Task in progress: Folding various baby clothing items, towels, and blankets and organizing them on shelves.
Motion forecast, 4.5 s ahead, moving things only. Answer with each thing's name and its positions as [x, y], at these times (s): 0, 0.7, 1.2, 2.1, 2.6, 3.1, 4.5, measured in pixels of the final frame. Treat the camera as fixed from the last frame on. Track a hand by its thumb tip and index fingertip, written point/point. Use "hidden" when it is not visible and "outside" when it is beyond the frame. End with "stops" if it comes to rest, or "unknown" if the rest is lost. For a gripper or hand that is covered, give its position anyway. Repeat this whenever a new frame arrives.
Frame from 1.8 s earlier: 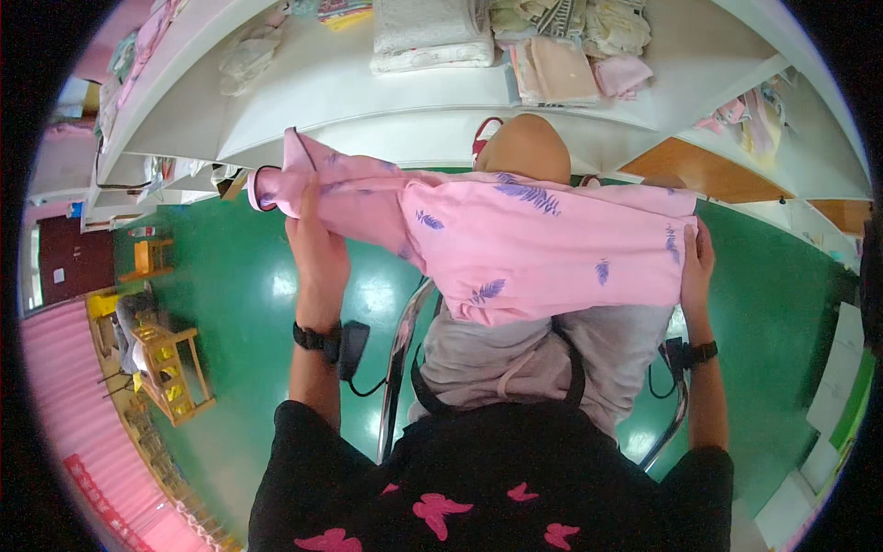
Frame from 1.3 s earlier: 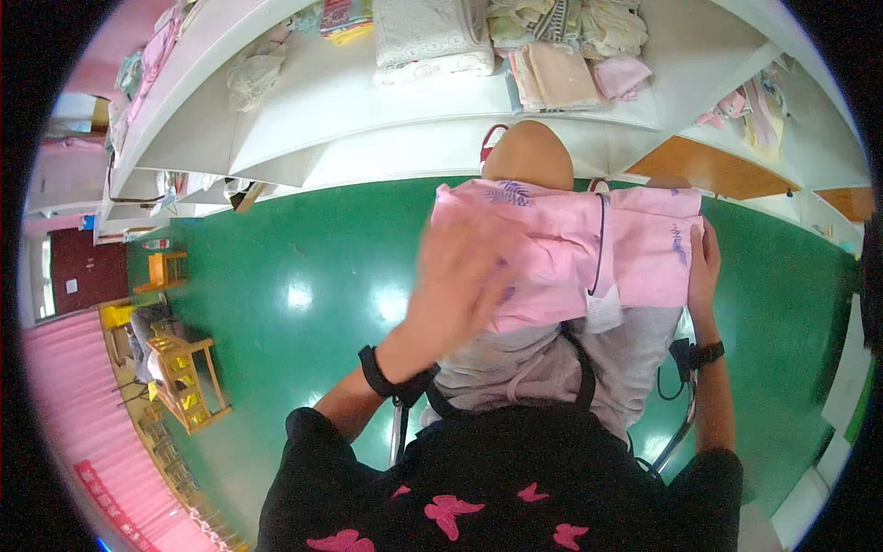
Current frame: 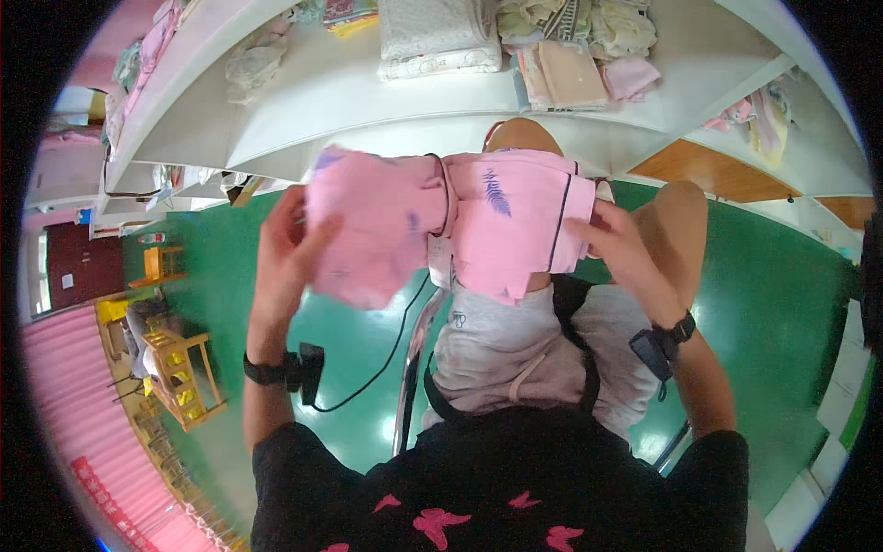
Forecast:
pink garment with purple leaf print: [448, 225] [511, 209] [509, 222] [339, 98] [323, 58] [343, 78] [348, 62]
left hand: [343, 212]/[332, 190] [550, 300]/[573, 232] [469, 206]/[466, 192] [292, 103]/[311, 97] [312, 83]/[319, 82] [362, 98]/[365, 98] [507, 233]/[526, 220]
right hand: [568, 222]/[563, 208] [558, 247]/[571, 203] [562, 246]/[573, 210] [624, 232]/[611, 206] [635, 230]/[624, 208] [658, 233]/[665, 209] unknown

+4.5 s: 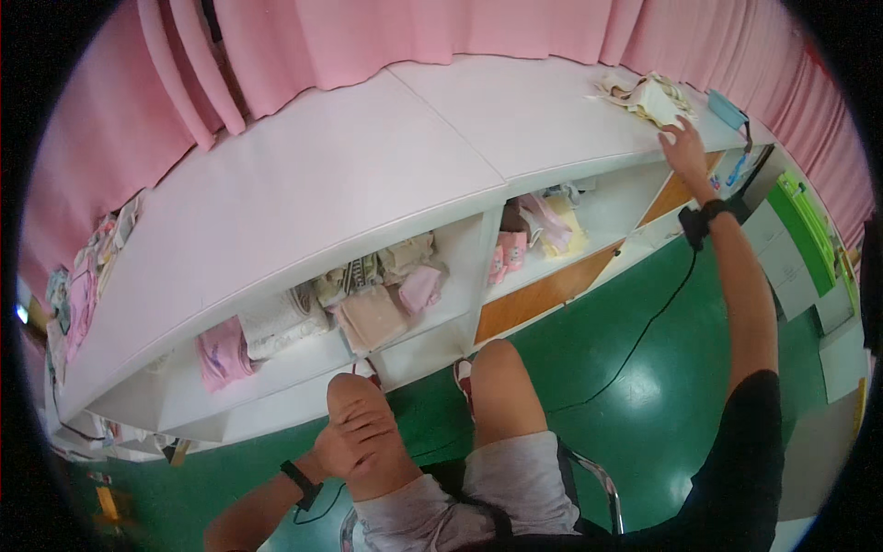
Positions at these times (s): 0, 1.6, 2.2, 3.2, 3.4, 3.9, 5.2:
pale yellow baby garment: [660, 102] [422, 425] [385, 461] [384, 458] [390, 455] [388, 453] [404, 463]
cream bib with cartoon print: [621, 91] [378, 395] [366, 409] stops
left hand: [374, 457]/[383, 442] [401, 428]/[398, 402] [367, 443]/[345, 436] [359, 469]/[350, 464] [387, 477]/[376, 464] [382, 470]/[348, 439] [370, 477]/[363, 439]
right hand: [660, 137]/[664, 129] [436, 403]/[424, 374] [409, 448]/[418, 436] [391, 434]/[393, 420] [389, 439]/[394, 427] [394, 433]/[392, 427] [394, 424]/[395, 449]

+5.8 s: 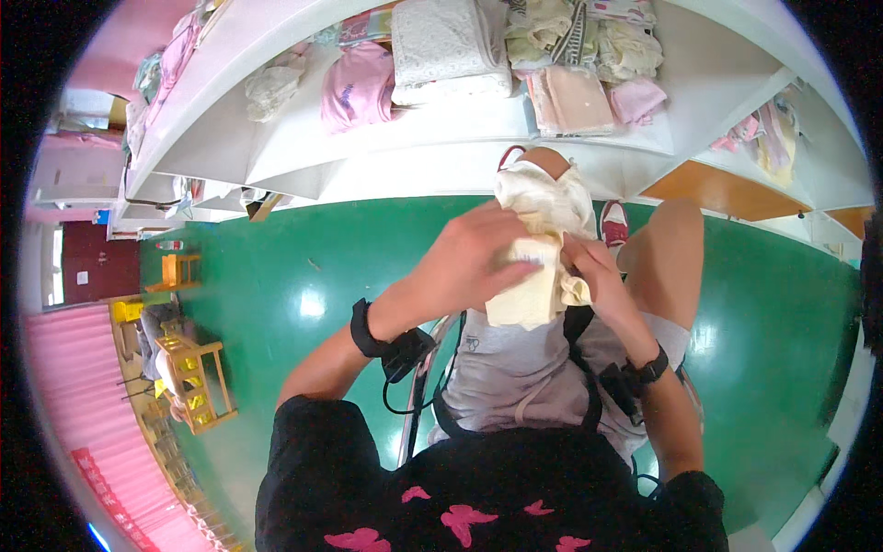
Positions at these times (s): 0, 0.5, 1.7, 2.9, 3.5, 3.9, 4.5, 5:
pale yellow baby garment: [531, 280] [531, 265] [499, 253] [370, 70] stops
cream bib with cartoon print: [546, 197] [546, 197] [546, 197] [521, 212] [536, 229] [525, 230] [555, 230] [547, 260]
left hand: [532, 270]/[530, 234] [537, 251]/[507, 182] [481, 269]/[485, 237] [360, 83]/[348, 72] [527, 221]/[528, 166] [499, 173]/[483, 160] [498, 205]/[504, 190] [555, 228]/[559, 202]
right hand: [565, 238]/[554, 257] [547, 253]/[538, 252] [521, 267]/[517, 200] [528, 250]/[519, 206] [594, 209]/[596, 199] [558, 204]/[549, 189] [611, 169]/[587, 158] [566, 207]/[548, 207]

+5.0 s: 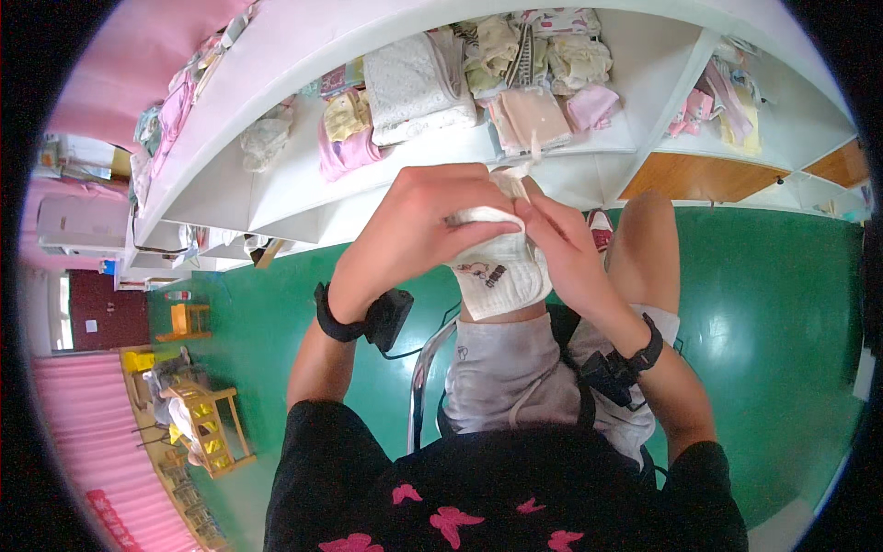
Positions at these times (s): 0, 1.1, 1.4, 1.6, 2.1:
cream bib with cartoon print: [501, 259] [484, 255] [501, 260] [500, 259] [491, 241]
left hand: [503, 230]/[502, 207] [461, 213]/[454, 193] [501, 318]/[524, 280] [501, 304]/[518, 272] [468, 239]/[474, 226]
right hand: [513, 212]/[502, 216] [509, 246]/[491, 247] [544, 233]/[515, 233] [535, 240]/[512, 240] [524, 242]/[509, 229]

